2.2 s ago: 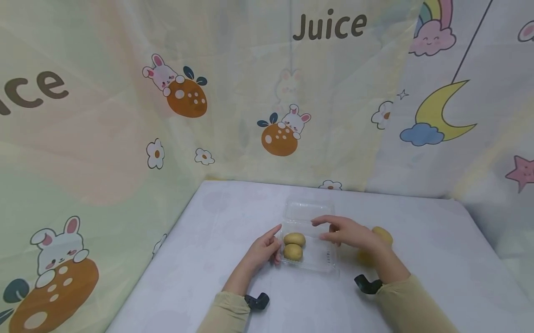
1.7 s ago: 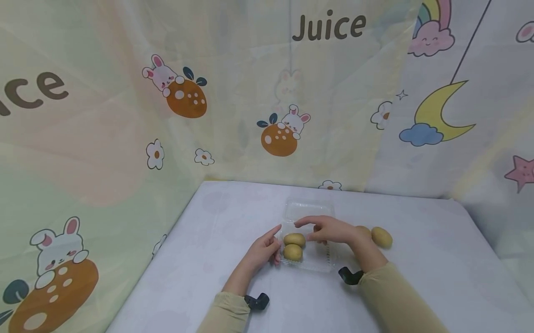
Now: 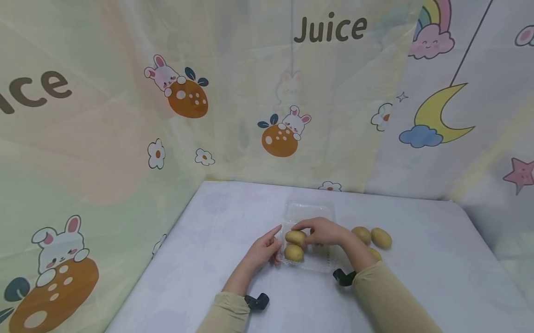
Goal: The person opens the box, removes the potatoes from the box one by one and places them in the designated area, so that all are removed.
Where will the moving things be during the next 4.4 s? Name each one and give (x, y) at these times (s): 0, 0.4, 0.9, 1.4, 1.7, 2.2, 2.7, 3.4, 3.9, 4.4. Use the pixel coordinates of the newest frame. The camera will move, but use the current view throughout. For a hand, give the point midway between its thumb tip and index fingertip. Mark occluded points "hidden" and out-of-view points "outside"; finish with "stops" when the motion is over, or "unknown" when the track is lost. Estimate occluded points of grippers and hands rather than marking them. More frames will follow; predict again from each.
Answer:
oblong yellow potato: (296, 238) (303, 230) (326, 227) (358, 233) (376, 239) (389, 249) (392, 253) (393, 256) (393, 260) (393, 262)
right hand: (298, 240) (305, 232) (328, 229) (360, 235) (381, 240) (393, 250) (395, 255) (396, 257) (396, 257) (395, 252)

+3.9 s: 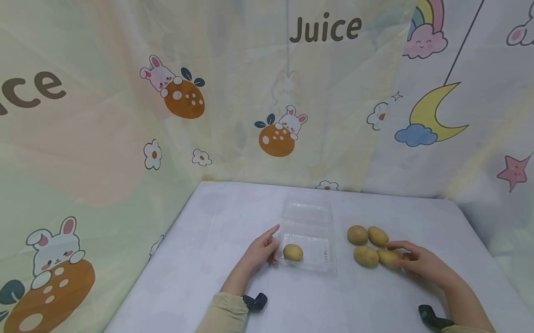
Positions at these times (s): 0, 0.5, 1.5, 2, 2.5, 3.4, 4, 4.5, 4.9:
right hand: (392, 255) (392, 250) (357, 233) (332, 232) (312, 232) (294, 246) stops

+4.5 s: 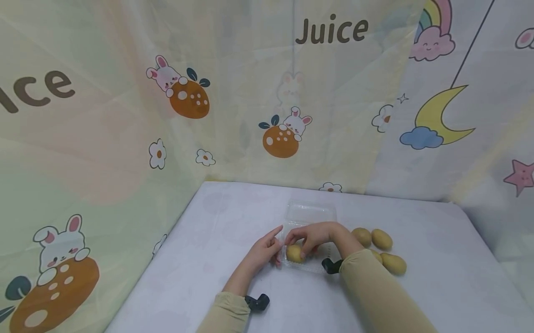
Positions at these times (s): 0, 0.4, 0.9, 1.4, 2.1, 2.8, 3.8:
round yellow potato: (295, 253) (297, 251) (307, 238) (339, 228) (382, 234) (405, 247) (406, 251)
right hand: (296, 253) (297, 250) (306, 239) (336, 228) (383, 230) (407, 244) (408, 248)

